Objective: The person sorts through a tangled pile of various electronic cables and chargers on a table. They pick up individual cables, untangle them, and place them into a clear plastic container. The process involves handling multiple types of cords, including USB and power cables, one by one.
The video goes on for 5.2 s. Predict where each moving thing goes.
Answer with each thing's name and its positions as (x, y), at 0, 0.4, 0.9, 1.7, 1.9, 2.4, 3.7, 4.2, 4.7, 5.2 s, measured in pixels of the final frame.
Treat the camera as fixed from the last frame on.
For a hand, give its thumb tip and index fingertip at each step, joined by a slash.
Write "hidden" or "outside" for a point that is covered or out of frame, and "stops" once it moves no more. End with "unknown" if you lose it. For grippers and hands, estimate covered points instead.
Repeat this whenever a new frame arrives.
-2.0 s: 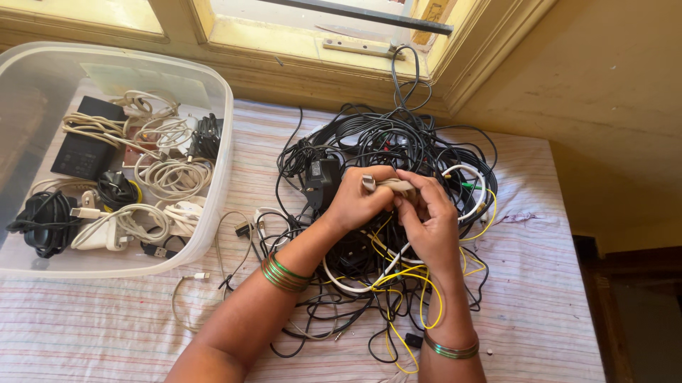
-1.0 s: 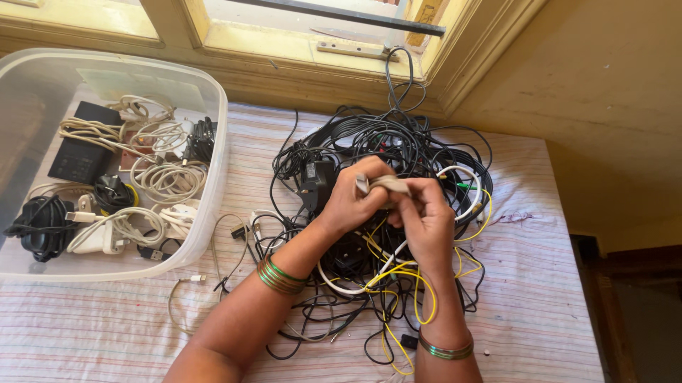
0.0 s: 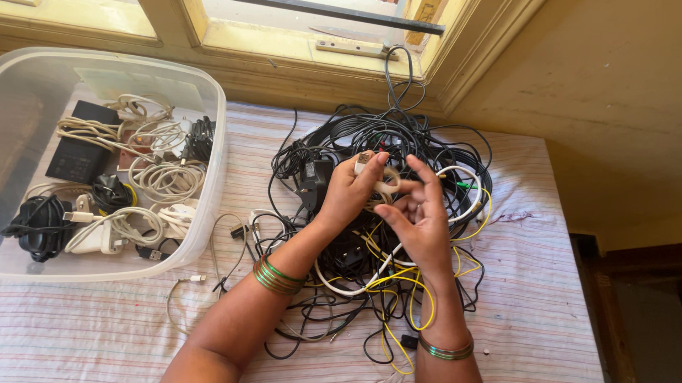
coiled white USB cable: (380, 181) (386, 198) (387, 201) (386, 195) (386, 196) (380, 185) (390, 209) (386, 211) (380, 199) (386, 196)
left hand: (382, 158)/(379, 178) (394, 166)/(393, 178) (393, 163)/(391, 186) (391, 158)/(386, 173) (388, 156)/(386, 178) (351, 144)/(381, 161) (386, 179)/(388, 177) (377, 178)/(384, 180) (369, 165)/(376, 171) (376, 163)/(380, 176)
right hand: (384, 206)/(406, 166) (402, 193)/(400, 183) (403, 194)/(403, 187) (388, 209)/(400, 178) (384, 213)/(394, 176) (382, 200)/(384, 191) (400, 193)/(398, 190) (393, 201)/(387, 196) (376, 205)/(374, 192) (388, 202)/(398, 181)

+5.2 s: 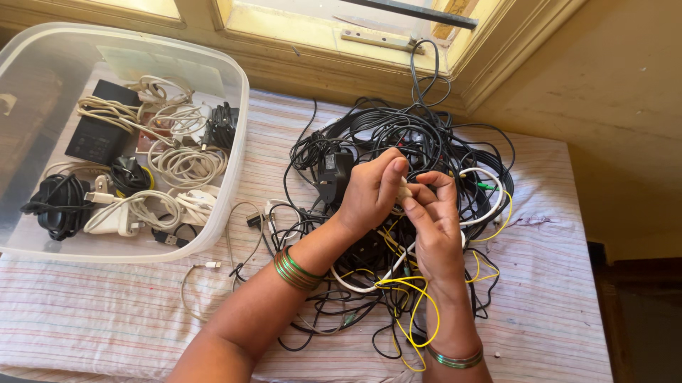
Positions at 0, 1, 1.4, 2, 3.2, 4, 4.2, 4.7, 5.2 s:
coiled white USB cable: (403, 193) (433, 178) (305, 155) (189, 168) stops
knotted thin black cable bundle: (308, 151) (308, 151) (308, 151) (308, 151) (308, 151) (352, 143) (392, 140) (422, 184) (422, 187)
left hand: (401, 160)/(402, 172) (407, 180)/(416, 163) (399, 173)/(406, 144) (398, 173)/(402, 159) (370, 151)/(385, 123) (345, 150)/(365, 116) (387, 144)/(399, 117) (418, 174)/(429, 166) (424, 183)/(430, 173)
right hand: (409, 200)/(420, 179) (453, 182)/(462, 169) (300, 147)/(302, 127) (151, 181)/(161, 176) (437, 184)/(434, 183) (438, 188)/(435, 185) (438, 187)/(435, 185) (452, 192)/(443, 178) (435, 195)/(440, 181)

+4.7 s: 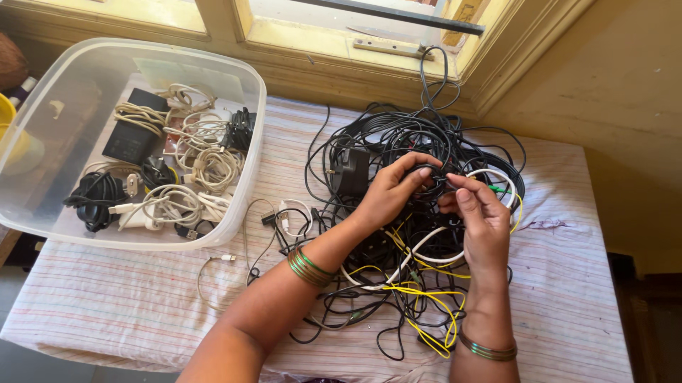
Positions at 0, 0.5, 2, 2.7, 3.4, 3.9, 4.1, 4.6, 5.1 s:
knotted thin black cable bundle: (432, 183) (431, 186) (440, 187) (441, 186) (439, 181) (470, 193) (464, 191) (452, 187) (495, 185)
left hand: (428, 173)/(439, 165) (433, 182)/(439, 172) (429, 174)/(443, 168) (436, 191)/(445, 167) (423, 191)/(445, 166) (447, 206)/(450, 185) (439, 192)/(441, 181) (428, 178)/(427, 173) (443, 194)/(433, 193)
right hand: (461, 190)/(453, 177) (445, 193)/(451, 180) (465, 188)/(462, 182) (446, 188)/(461, 171) (443, 189)/(459, 185) (472, 185)/(484, 185) (457, 189)/(465, 184) (457, 198)/(461, 176) (514, 190)/(518, 180)

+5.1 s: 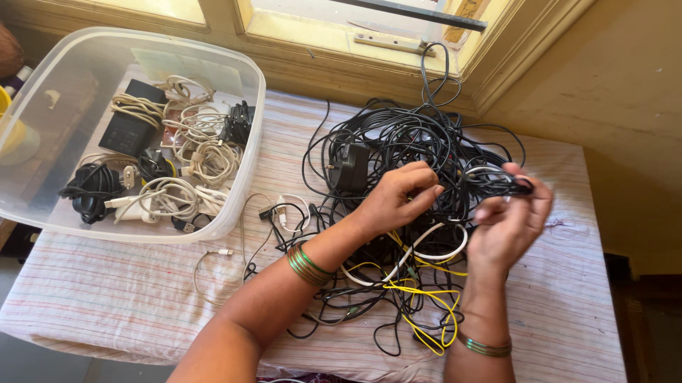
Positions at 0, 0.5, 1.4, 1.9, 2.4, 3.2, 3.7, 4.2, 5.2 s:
knotted thin black cable bundle: (497, 185) (458, 192) (452, 194) (438, 189) (434, 186) (432, 172) (450, 186) (455, 187) (446, 180)
left hand: (444, 193)/(434, 192) (449, 218)/(456, 189) (432, 184)/(438, 177) (423, 188)/(435, 165) (420, 185)/(432, 163) (385, 146)/(391, 137) (446, 185)/(452, 164) (446, 192)/(452, 174) (440, 168)/(445, 153)
right hand: (516, 190)/(520, 180) (478, 183)/(474, 173) (485, 183)/(476, 175) (467, 183)/(464, 182) (445, 193)/(449, 171) (582, 203)/(582, 195) (549, 188)/(540, 184) (482, 198)/(476, 185) (541, 190)/(537, 201)

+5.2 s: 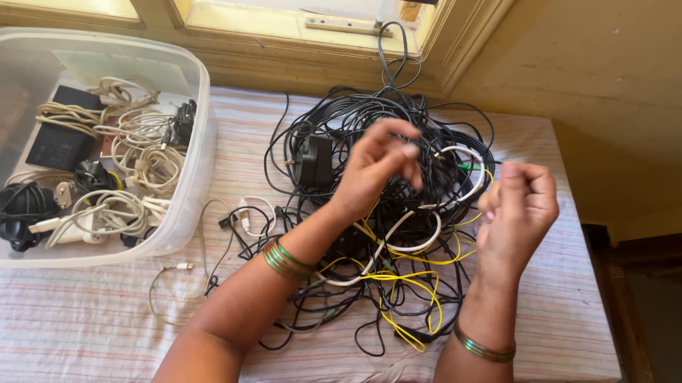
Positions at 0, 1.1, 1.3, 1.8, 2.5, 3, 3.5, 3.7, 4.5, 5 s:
knotted thin black cable bundle: (416, 165) (428, 176) (420, 171) (438, 174) (415, 166) (419, 165) (426, 157) (431, 167) (427, 174) (410, 161)
left hand: (408, 153)/(412, 137) (410, 191)/(436, 128) (414, 171)/(422, 114) (414, 154)/(421, 134) (399, 143)/(386, 95) (406, 160)/(372, 90) (418, 163)/(411, 104) (412, 179)/(421, 119) (425, 170)/(421, 160) (392, 138)/(403, 141)
right hand: (512, 167)/(510, 178) (426, 182)/(463, 141) (440, 175)/(461, 160) (540, 170)/(544, 165) (468, 176)/(464, 163) (492, 189)/(488, 182) (473, 177)/(482, 165) (427, 179)/(440, 158) (433, 184)/(433, 169) (445, 191)/(424, 170)

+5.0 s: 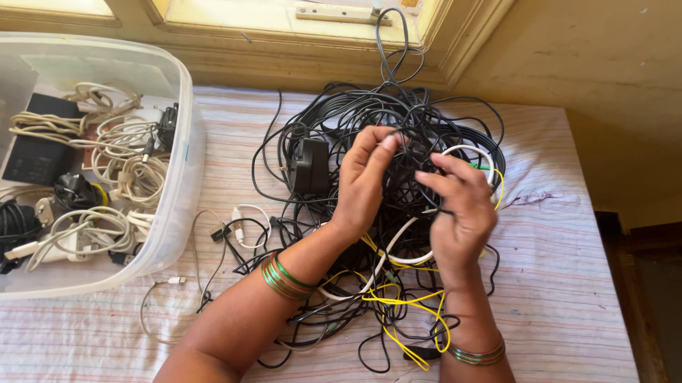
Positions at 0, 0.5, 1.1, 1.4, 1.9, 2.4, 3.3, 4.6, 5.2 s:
knotted thin black cable bundle: (410, 165) (454, 180) (440, 169) (411, 165) (411, 171) (411, 171) (410, 175) (425, 183) (433, 196)
left hand: (390, 141)/(402, 143) (405, 160)/(402, 178) (420, 178)/(432, 128) (384, 162)/(402, 108) (379, 162)/(390, 140) (400, 173)/(407, 112) (386, 158)/(396, 137) (426, 192)/(448, 138) (414, 190)/(460, 152)
right hand: (449, 197)/(426, 175) (575, 179)/(543, 152) (455, 186)/(477, 141) (437, 181)/(443, 166) (559, 166)/(549, 157) (435, 187)/(446, 145) (617, 185)/(620, 182) (472, 171)/(468, 162) (483, 176)/(478, 170)

